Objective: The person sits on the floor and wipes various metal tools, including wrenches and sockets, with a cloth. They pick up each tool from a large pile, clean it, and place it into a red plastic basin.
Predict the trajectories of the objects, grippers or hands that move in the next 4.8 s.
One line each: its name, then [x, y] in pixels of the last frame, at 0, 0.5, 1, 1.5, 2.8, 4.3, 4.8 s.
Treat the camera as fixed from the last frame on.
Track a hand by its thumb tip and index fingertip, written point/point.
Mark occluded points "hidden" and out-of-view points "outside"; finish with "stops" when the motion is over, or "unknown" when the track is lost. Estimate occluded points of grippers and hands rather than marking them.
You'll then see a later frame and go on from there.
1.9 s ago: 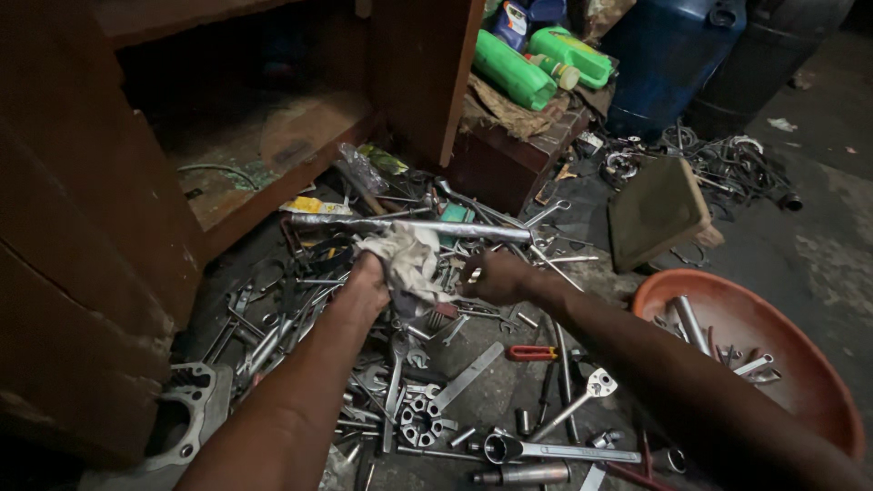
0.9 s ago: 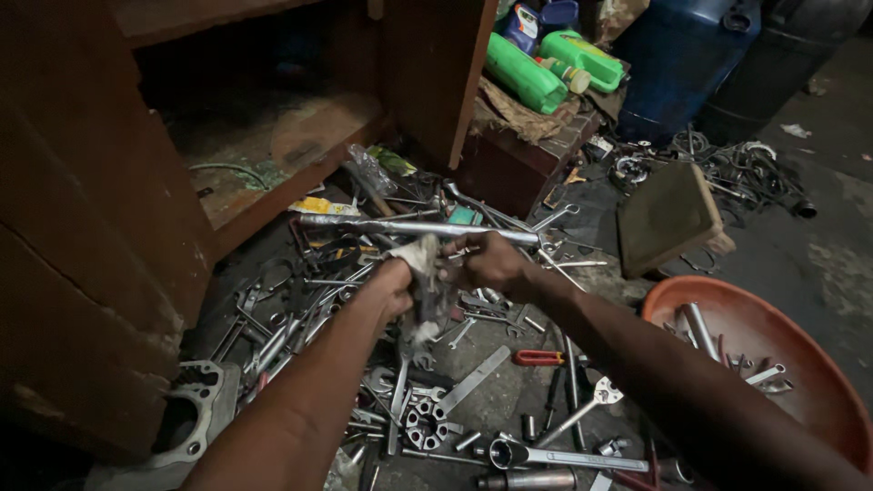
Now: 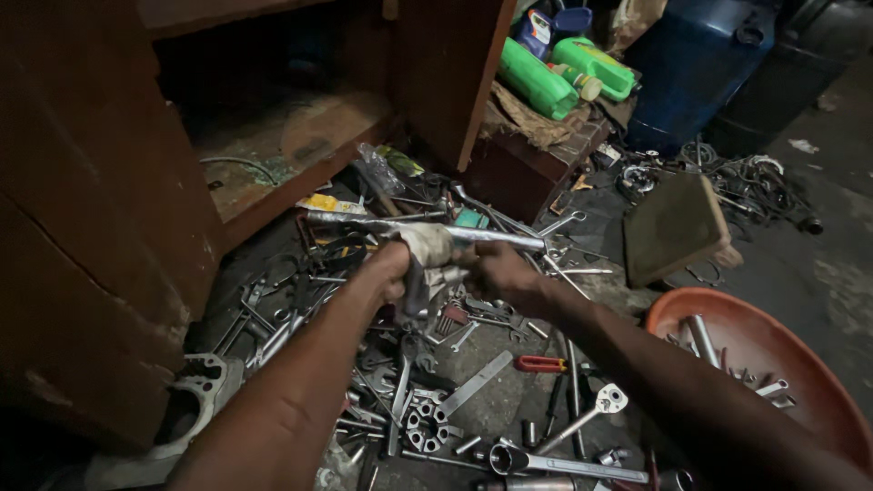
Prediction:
stained white cloth: [424, 266] [413, 249] [423, 248] [439, 267] [373, 262] [414, 268] [413, 261]
small metal socket: [452, 274] [444, 259] [454, 264] [475, 269] hidden hidden hidden
flat steel wrench: hidden hidden hidden hidden [486, 304] [442, 267] [443, 266]
left hand: [433, 236]/[438, 238] [407, 221]/[414, 221] [438, 224]/[437, 232] [452, 228]/[451, 231] [371, 222]/[386, 230] [431, 245]/[434, 250] [381, 219]/[388, 226]
right hand: [458, 254]/[456, 269] [447, 259]/[445, 256] [458, 265]/[457, 262] [487, 246]/[484, 281] [514, 317]/[508, 308] [450, 271]/[452, 251] [472, 277]/[470, 254]

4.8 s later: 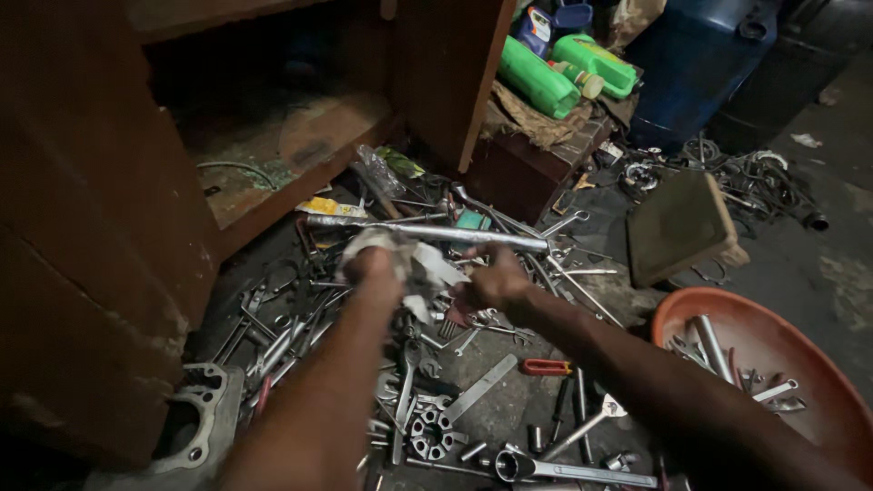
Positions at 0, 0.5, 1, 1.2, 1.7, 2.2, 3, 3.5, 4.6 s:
stained white cloth: [413, 266] [431, 270] [405, 270] [435, 290] [433, 277] [438, 287] [469, 291] [370, 294] [407, 284]
flat steel wrench: [443, 270] [456, 270] [457, 241] [443, 241] [456, 245] [466, 253] [509, 250] [767, 389] hidden
left hand: [381, 224]/[388, 231] [427, 226]/[434, 234] [387, 224]/[411, 237] [450, 243]/[464, 258] [454, 263]/[453, 265] [460, 260]/[448, 265] [485, 251]/[464, 243] [394, 240]/[399, 252] [410, 244]/[415, 253]
right hand: [473, 282]/[471, 258] [448, 286]/[444, 277] [473, 267]/[470, 261] [459, 273]/[459, 262] [443, 306]/[443, 299] [483, 243]/[480, 261] [538, 241]/[537, 257] [769, 341]/[772, 341] [541, 318]/[531, 295]

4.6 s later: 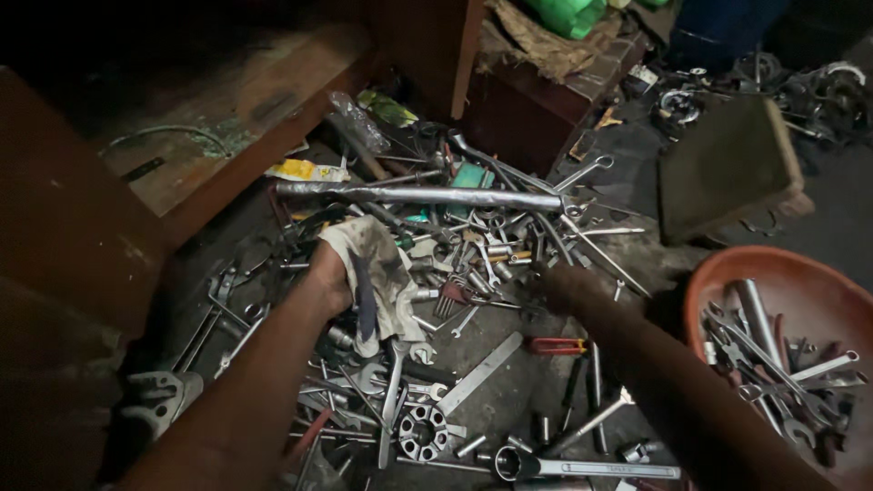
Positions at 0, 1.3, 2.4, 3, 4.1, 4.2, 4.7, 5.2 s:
stained white cloth: [374, 277] [376, 281] [424, 288] [474, 260] [391, 284] [385, 284] [348, 252] [500, 262]
long ring spanner: hidden [533, 281] [461, 244] [504, 223] [472, 239] [468, 253] [507, 173] [401, 200]
left hand: [375, 227]/[381, 238] [383, 228]/[391, 241] [451, 250]/[463, 268] [492, 244]/[494, 264] [394, 231]/[396, 231] [388, 236]/[391, 236] [322, 180]/[362, 223] [417, 193]/[434, 209]
right hand: [547, 295]/[535, 268] [542, 295]/[534, 288] [460, 219]/[474, 252] [513, 182]/[531, 224] [545, 210]/[540, 228] [529, 226]/[529, 245] [566, 190]/[540, 238] [449, 206]/[420, 232]

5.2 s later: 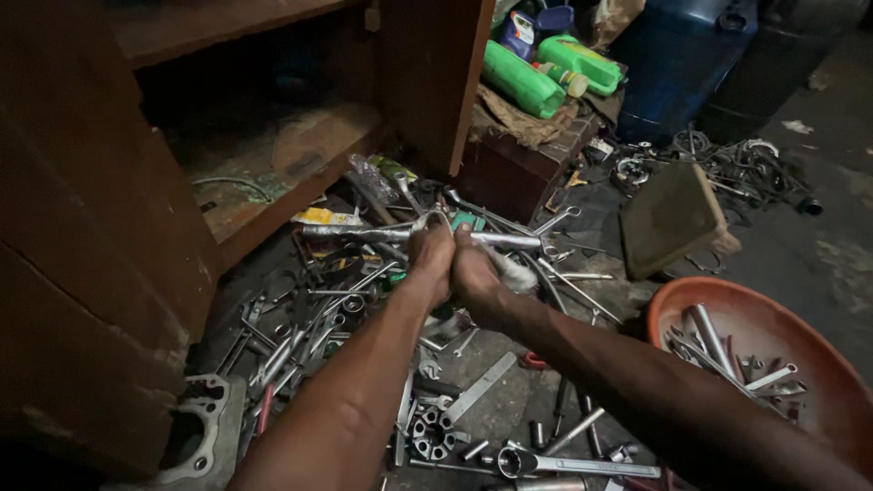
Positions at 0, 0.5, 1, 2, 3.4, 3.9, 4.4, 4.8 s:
stained white cloth: [502, 270] [383, 256] [379, 265] [398, 249] [402, 253] [411, 279] [385, 267] [377, 266]
long ring spanner: [426, 221] [417, 265] [438, 267] [443, 269] [463, 267] [469, 257] [448, 245] [455, 254]
left hand: [438, 216]/[449, 230] [372, 226]/[366, 237] [361, 217]/[384, 220] [387, 234]/[392, 216] [393, 207]/[405, 209] [393, 250]/[407, 241] [368, 246]/[369, 217] [337, 210]/[387, 221]
right hand: [465, 223]/[439, 247] [450, 260]/[438, 304] [482, 269]/[466, 287] [481, 271]/[488, 312] [499, 281]/[493, 302] [510, 232]/[532, 247] [486, 233]/[524, 242] [501, 235]/[519, 251]

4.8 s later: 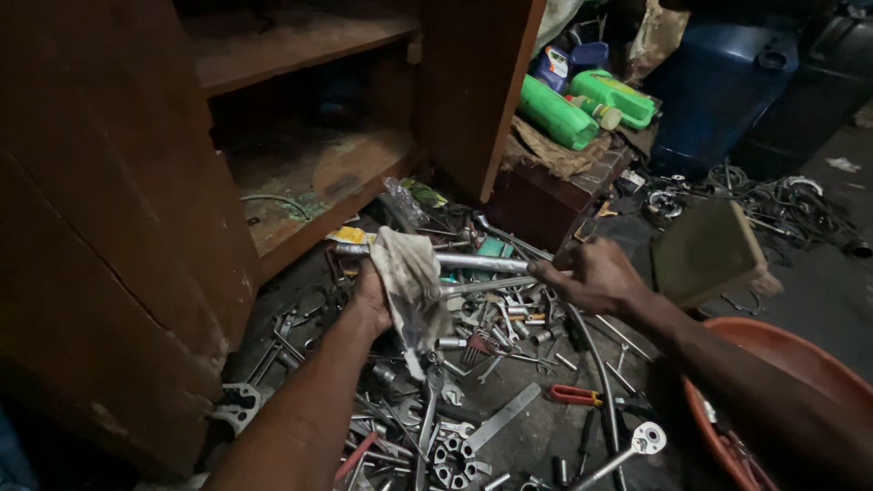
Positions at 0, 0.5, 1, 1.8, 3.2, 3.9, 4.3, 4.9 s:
stained white cloth: [411, 292] [391, 286] [438, 288] [445, 271] [404, 264] [437, 323] [369, 303] [393, 263]
long ring spanner: [488, 285] [528, 241] [528, 207] [534, 252] [465, 255] [479, 240] [648, 278] [754, 413]
left hand: [376, 236]/[422, 249] [352, 235]/[402, 240] [402, 230]/[446, 243] [433, 216]/[471, 245] [363, 241]/[407, 231] [403, 250]/[442, 266] [322, 227]/[371, 254] [339, 220]/[379, 225]
right hand: [535, 269]/[553, 285] [576, 268]/[564, 274] [509, 259]/[496, 266] [493, 271]/[493, 285] [485, 246]/[464, 251] [477, 279]/[477, 272] [657, 329]/[660, 316] [597, 376]/[598, 371]

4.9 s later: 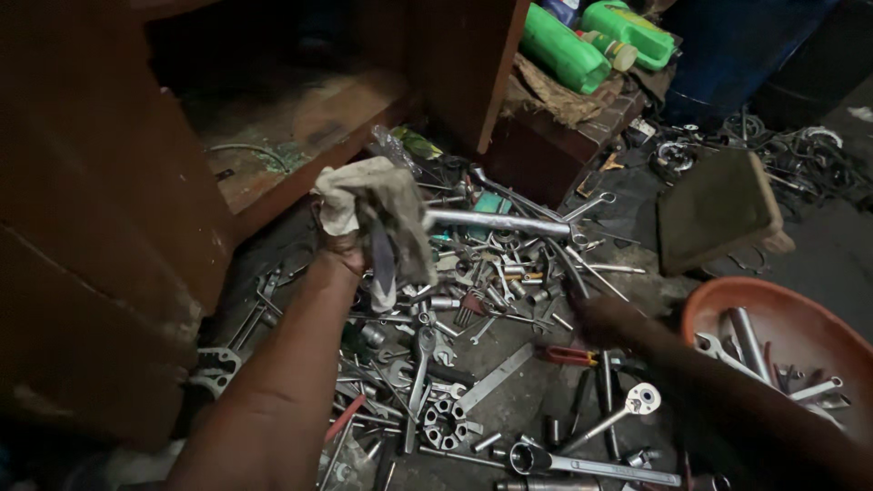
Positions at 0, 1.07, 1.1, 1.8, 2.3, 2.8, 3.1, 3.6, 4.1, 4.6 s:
stained white cloth: [382, 221] [345, 240] [346, 244] [417, 314] [468, 284] [526, 299] [523, 315] [497, 327] [491, 295] [446, 277]
chrome ratchet wrench: [417, 383] [418, 375] [418, 375] [451, 298] [502, 258] [546, 244] [568, 252] [580, 255] [540, 233] [566, 212]
left hand: [321, 172]/[366, 178] [308, 203]/[341, 205] [308, 206]/[341, 208] [433, 279]/[444, 305] [496, 245]/[498, 268] [545, 252]/[550, 272] [546, 267]/[553, 286] [538, 304]/[535, 313] [510, 275]/[505, 279] [451, 207]/[460, 213]
right hand: [597, 341]/[599, 336] [427, 333]/[421, 316] [427, 334]/[419, 315] [489, 280]/[482, 261] [502, 212]/[524, 204] [556, 199]/[540, 197] [570, 192]/[563, 204] [617, 172]/[618, 194] [528, 218]/[508, 248] [529, 236]/[532, 249]

